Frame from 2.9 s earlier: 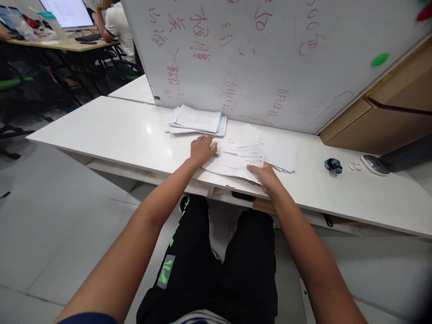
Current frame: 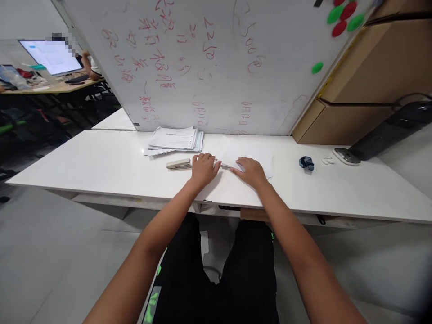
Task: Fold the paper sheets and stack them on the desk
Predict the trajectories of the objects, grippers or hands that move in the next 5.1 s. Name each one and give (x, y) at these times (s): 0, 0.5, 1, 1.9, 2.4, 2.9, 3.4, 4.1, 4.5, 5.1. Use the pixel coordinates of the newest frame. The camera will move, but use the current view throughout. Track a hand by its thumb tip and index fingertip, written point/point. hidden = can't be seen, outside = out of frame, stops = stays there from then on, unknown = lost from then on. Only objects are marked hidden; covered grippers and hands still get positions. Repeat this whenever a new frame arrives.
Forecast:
beige stapler: (179, 165) (179, 165) (179, 165) (179, 165) (179, 165) (179, 165) (179, 165) (179, 165) (179, 165) (187, 174)
set of blank white paper sheets: (246, 156) (245, 157) (245, 157) (244, 156) (236, 153) (211, 210) (224, 206) (225, 179) (225, 174) (248, 190)
left hand: (217, 162)/(215, 162) (218, 164)/(218, 160) (217, 163)/(217, 159) (236, 172)/(235, 156) (219, 162)/(222, 153) (188, 220)/(192, 215) (187, 216)/(195, 209) (201, 183)/(201, 178) (203, 178)/(205, 175) (191, 163)/(192, 157)
right hand: (232, 169)/(234, 164) (239, 164)/(239, 167) (239, 164)/(239, 166) (236, 163)/(237, 158) (238, 170)/(230, 160) (206, 245)/(197, 228) (237, 221)/(239, 213) (232, 182)/(234, 176) (232, 183)/(233, 175) (251, 204)/(254, 203)

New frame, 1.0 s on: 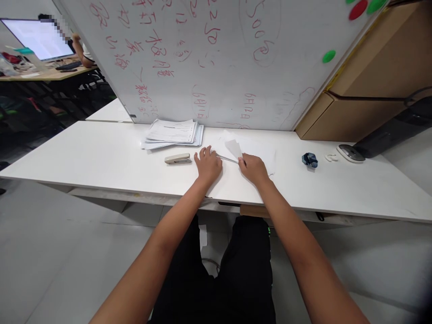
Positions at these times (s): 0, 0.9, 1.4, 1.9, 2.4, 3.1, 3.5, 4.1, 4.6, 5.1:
beige stapler: (178, 159) (178, 159) (178, 159) (178, 159) (178, 159) (178, 159) (178, 159) (186, 169) (193, 177) (197, 175)
set of blank white paper sheets: (246, 151) (245, 151) (236, 148) (208, 208) (220, 207) (221, 178) (221, 173) (245, 189) (231, 198) (221, 199)
left hand: (217, 158)/(217, 153) (237, 167)/(237, 150) (221, 157)/(224, 147) (187, 216)/(191, 210) (187, 213)/(195, 205) (200, 178)/(201, 174) (203, 173)/(205, 170) (191, 158)/(192, 151) (195, 174)/(194, 176) (202, 158)/(200, 153)
right hand: (241, 159)/(240, 161) (237, 158)/(239, 153) (240, 165)/(232, 155) (205, 241)/(196, 224) (238, 218)/(239, 209) (234, 178)/(235, 172) (234, 179)/(235, 171) (252, 200)/(255, 199) (242, 207)/(244, 209) (232, 204)/(235, 205)

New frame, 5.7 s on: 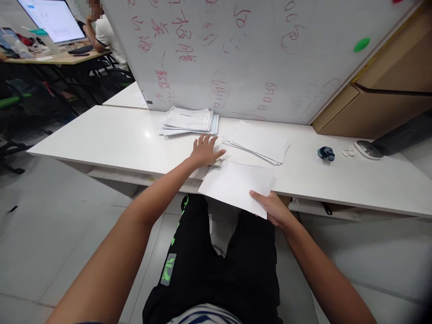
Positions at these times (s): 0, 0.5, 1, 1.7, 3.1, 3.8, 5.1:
beige stapler: (213, 161) (213, 161) (214, 161) (218, 164) (206, 153) (198, 157) (204, 154)
set of blank white paper sheets: (238, 186) (260, 204) (257, 191) (194, 110) (188, 118) stops
set of blank white paper sheets: (257, 141) (257, 141) (257, 141) (257, 141) (264, 139) stops
left hand: (225, 150)/(217, 137) (221, 143)/(215, 138) (221, 143)/(215, 141) (219, 145)/(216, 144) (203, 137)/(201, 143) (226, 137)/(225, 137) (246, 154)/(240, 142)
right hand: (249, 191)/(248, 188) (275, 207)/(269, 200) (272, 197)/(269, 189) (202, 111)/(210, 109) (250, 147)/(249, 144) (249, 146)/(250, 144) (252, 145)/(251, 146)

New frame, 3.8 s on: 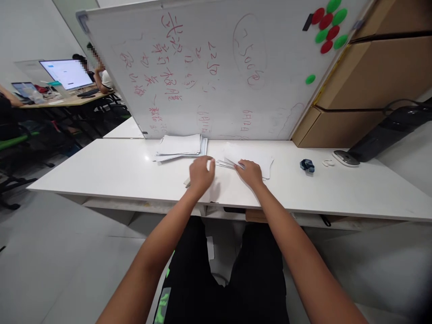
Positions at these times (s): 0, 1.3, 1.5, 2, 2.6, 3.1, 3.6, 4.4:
set of blank white paper sheets: (247, 161) (245, 159) (245, 160) (244, 159) (244, 160) (244, 161) (235, 163) (224, 222)
left hand: (212, 161)/(212, 160) (234, 173)/(228, 163) (235, 174)/(229, 162) (235, 174)/(230, 162) (237, 174)/(231, 161) (241, 176)/(239, 162) (220, 174)/(226, 167) (207, 217)/(211, 220)
right hand: (236, 165)/(237, 163) (238, 164)/(239, 165) (238, 164)/(239, 165) (240, 164)/(240, 166) (240, 164)/(242, 167) (239, 166)/(240, 166) (245, 179)/(238, 170) (238, 243)/(226, 233)

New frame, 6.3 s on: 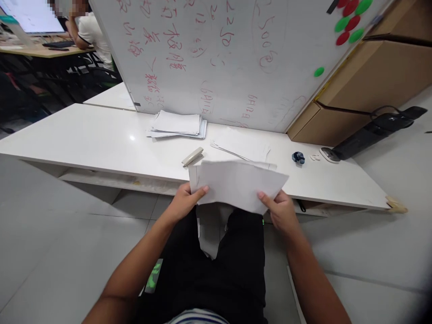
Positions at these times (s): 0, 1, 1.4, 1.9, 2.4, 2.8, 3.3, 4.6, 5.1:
set of blank white paper sheets: (236, 184) (235, 162) (235, 163) (245, 189) (233, 181) (226, 174) (220, 175) (221, 178) (244, 185)
left hand: (208, 188)/(209, 187) (220, 158)/(218, 158) (220, 164)/(218, 169) (196, 147)/(196, 150) (203, 142)/(206, 138) (210, 145)/(206, 138) (210, 148)/(209, 139) (211, 145)/(207, 139) (207, 140)/(206, 139)
right hand: (258, 194)/(257, 187) (247, 163)/(247, 160) (244, 170)/(243, 168) (254, 200)/(256, 198) (244, 190)/(245, 190) (237, 181)/(238, 180) (230, 180)/(231, 179) (232, 183)/(233, 180) (255, 192)/(257, 189)

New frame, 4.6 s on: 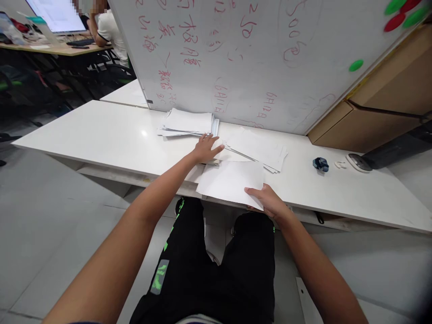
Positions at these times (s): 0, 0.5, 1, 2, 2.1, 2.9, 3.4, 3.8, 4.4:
beige stapler: (210, 162) (209, 163) (209, 163) (209, 162) (209, 162) (203, 153) stops
set of blank white paper sheets: (232, 183) (257, 192) (264, 183) (189, 121) stops
left hand: (223, 147)/(218, 139) (219, 141)/(218, 139) (214, 134)/(218, 140) (208, 132)/(217, 143) (208, 132)/(218, 144) (186, 130)/(200, 140) (247, 151)/(246, 143) (247, 158)/(246, 143) (245, 158)/(245, 145)
right hand: (245, 190)/(245, 186) (269, 201)/(271, 197) (276, 190)/(279, 183) (216, 124)/(220, 113) (216, 124)/(220, 113) (255, 154)/(252, 153) stops

